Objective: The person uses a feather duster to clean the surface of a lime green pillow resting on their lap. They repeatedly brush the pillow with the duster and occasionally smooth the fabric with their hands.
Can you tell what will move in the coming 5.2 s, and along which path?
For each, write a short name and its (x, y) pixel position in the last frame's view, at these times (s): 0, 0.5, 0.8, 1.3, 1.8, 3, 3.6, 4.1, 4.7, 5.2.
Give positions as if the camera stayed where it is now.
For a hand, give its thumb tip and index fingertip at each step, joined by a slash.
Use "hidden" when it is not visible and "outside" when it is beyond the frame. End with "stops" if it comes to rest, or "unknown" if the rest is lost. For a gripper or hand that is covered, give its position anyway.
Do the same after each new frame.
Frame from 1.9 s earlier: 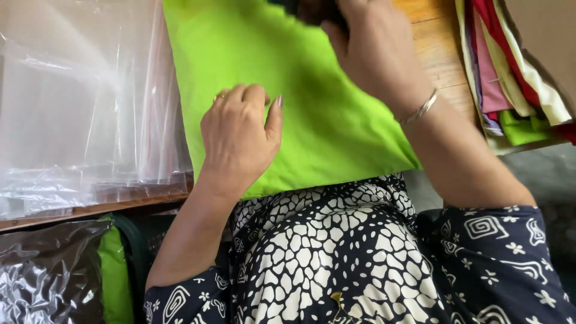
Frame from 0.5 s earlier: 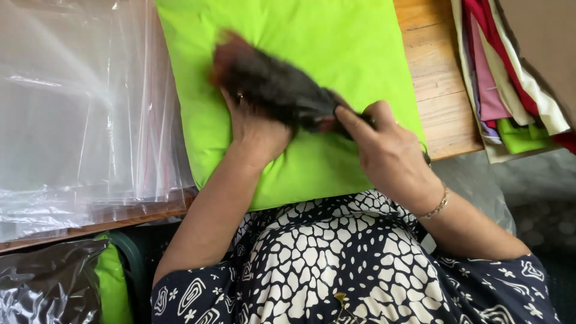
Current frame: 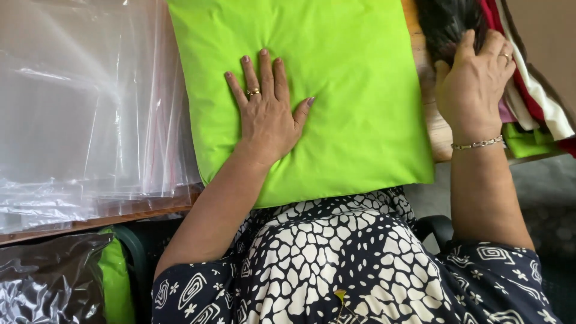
lime green pillow: (301, 76) (320, 75) (340, 72) stops
dark feather duster: (450, 27) (470, 57) stops
left hand: (311, 99)/(276, 60) (322, 93)/(300, 56) (360, 91)/(348, 48) (300, 103)/(274, 60) (359, 33)/outside (332, 51)/(308, 18) (320, 50)/(302, 19) (320, 54)/(296, 23) stops
right hand: (439, 66)/(467, 35) (409, 54)/(417, 28) (384, 79)/(405, 31) (351, 101)/(365, 52) (327, 64)/(326, 14) (333, 3)/outside (345, 0)/outside (314, 24)/outside (326, 24)/(333, 34) (309, 34)/(311, 37)

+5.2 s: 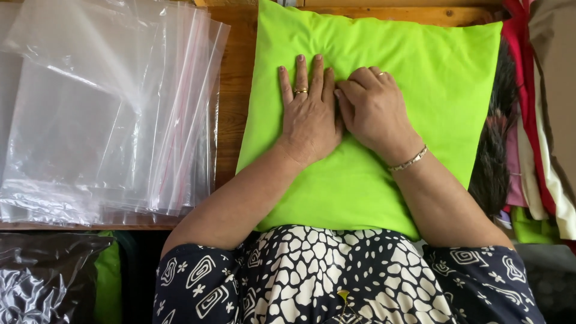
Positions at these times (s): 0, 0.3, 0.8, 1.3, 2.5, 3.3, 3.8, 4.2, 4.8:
right hand: (342, 86)/(343, 87) (400, 54)/(412, 48) (392, 60)/(396, 46) (372, 70)/(375, 77) (354, 75)/(358, 60) (380, 60)/(397, 32) (363, 69)/(371, 62) (369, 65)/(367, 59) (364, 69)/(363, 63)

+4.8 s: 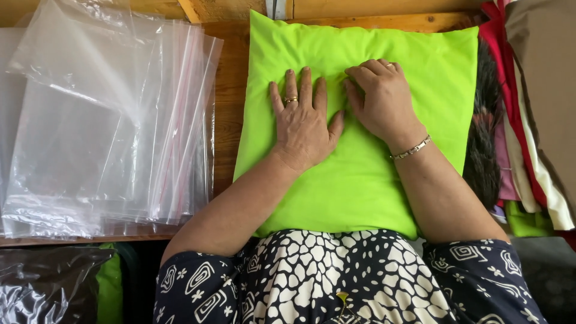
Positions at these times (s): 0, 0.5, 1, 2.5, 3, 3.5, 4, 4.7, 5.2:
dark feather duster: (484, 122) (484, 122) (484, 122) (419, 113) (489, 118) (353, 103) (288, 143) (342, 117) (471, 108)
left hand: (343, 114)/(322, 79) (338, 117)/(320, 82) (342, 114)/(322, 79) (315, 124)/(295, 74) (319, 124)/(296, 82) (296, 145)/(271, 84) (289, 158)/(261, 86) (304, 133)/(274, 76) (314, 138)/(283, 82)
right hand: (350, 77)/(350, 72) (334, 91)/(330, 81) (333, 92)/(327, 76) (435, 178)/(439, 156) (475, 156)/(490, 128) (401, 157)/(386, 133) (327, 180)/(314, 162) (378, 183)/(373, 151) (464, 145)/(469, 122)

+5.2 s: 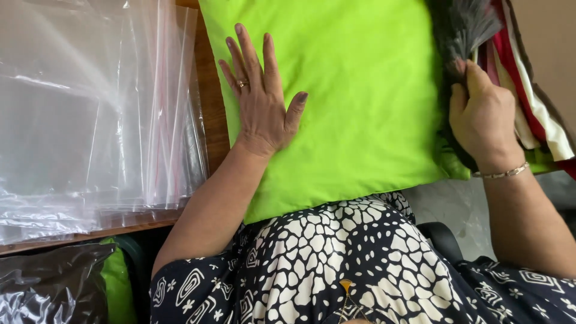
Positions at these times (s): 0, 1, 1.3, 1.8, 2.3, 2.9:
lime green pillow: (335, 88) (335, 88) (335, 88) (376, 57) (375, 81) (354, 87)
dark feather duster: (461, 50) (295, 100) (293, 90) (434, 52) (454, 66) (495, 84)
left hand: (304, 96)/(266, 38) (298, 89)/(280, 47) (286, 107)/(241, 42) (325, 103)/(284, 50) (293, 116)/(315, 86) (392, 146)/(368, 78)
right hand: (456, 91)/(459, 67) (345, 155)/(346, 120) (361, 161)/(352, 128) (456, 106)/(458, 85) (479, 124)/(487, 100) (503, 132)/(510, 110)

